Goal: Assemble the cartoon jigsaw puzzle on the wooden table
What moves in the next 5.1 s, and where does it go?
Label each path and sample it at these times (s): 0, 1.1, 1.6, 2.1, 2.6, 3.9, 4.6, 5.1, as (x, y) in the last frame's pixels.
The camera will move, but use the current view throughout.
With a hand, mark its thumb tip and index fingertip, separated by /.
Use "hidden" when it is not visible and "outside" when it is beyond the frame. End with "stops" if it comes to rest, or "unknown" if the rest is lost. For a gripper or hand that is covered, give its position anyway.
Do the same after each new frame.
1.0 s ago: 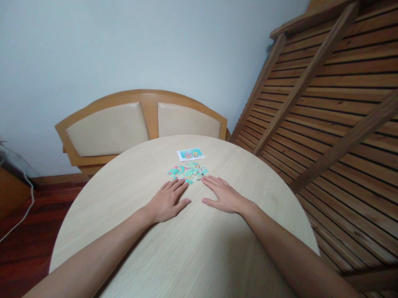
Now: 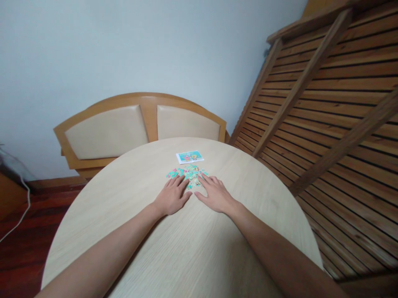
left hand: (190, 192)/(188, 180) (185, 188)/(184, 178) (184, 188)/(186, 187) (187, 194)/(196, 189) (189, 196)/(197, 189) (186, 203)/(195, 200) (184, 201)/(189, 203) (184, 198)/(189, 198)
right hand: (196, 193)/(196, 178) (193, 189)/(194, 172) (206, 185)/(202, 180) (202, 189)/(196, 186) (201, 192)/(195, 193) (198, 202)/(195, 198) (197, 203)/(192, 193) (201, 191)/(197, 185)

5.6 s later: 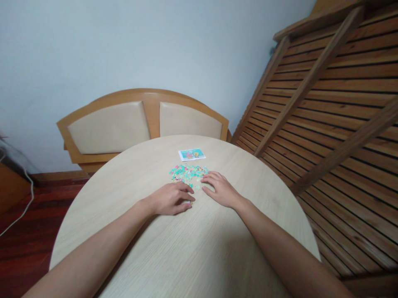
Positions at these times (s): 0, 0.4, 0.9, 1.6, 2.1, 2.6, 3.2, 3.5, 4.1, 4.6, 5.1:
blue-green jigsaw piece: hidden hidden hidden hidden (203, 199) (198, 208) (195, 204) stops
left hand: (190, 206)/(194, 204) (191, 206)/(194, 204) (189, 205)/(194, 204) (190, 204)/(194, 202) (188, 198)/(192, 200) (188, 199)/(190, 202) stops
right hand: (203, 188)/(199, 182) (200, 189)/(200, 173) (210, 186)/(206, 178) (208, 185)/(206, 181) (209, 201)/(205, 205) (199, 211)/(199, 203) (196, 205)/(196, 202) (196, 205)/(195, 201) (197, 205)/(196, 202) (195, 204)/(196, 201) (195, 206)/(197, 205)

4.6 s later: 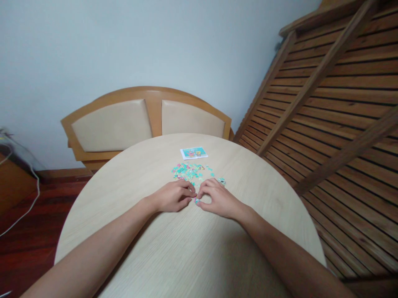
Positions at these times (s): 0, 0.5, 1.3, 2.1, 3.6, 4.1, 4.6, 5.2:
teal patterned jigsaw piece: hidden hidden (176, 175) (178, 189) (196, 197) stops
left hand: (189, 200)/(196, 201) (189, 200)/(196, 201) (173, 179)/(177, 177) (177, 190)/(180, 190) (183, 184)/(185, 181) (188, 189)/(191, 185) (189, 182)/(190, 174) (184, 167)/(185, 161)
right hand: (198, 203)/(199, 200) (197, 205)/(200, 204) (197, 209)/(196, 209) (198, 207)/(198, 209) (204, 194)/(200, 187) (209, 188)/(205, 183) (206, 190)/(200, 183) (206, 190)/(201, 184)

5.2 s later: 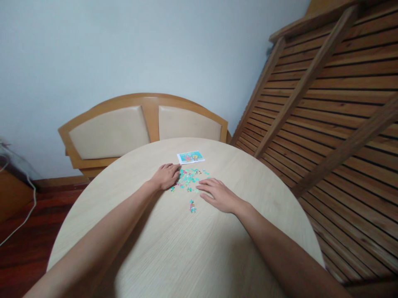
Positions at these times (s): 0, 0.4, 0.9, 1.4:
left hand: (179, 172)/(180, 166) (167, 178)/(171, 176) (160, 180)/(161, 181) (164, 194)/(165, 190)

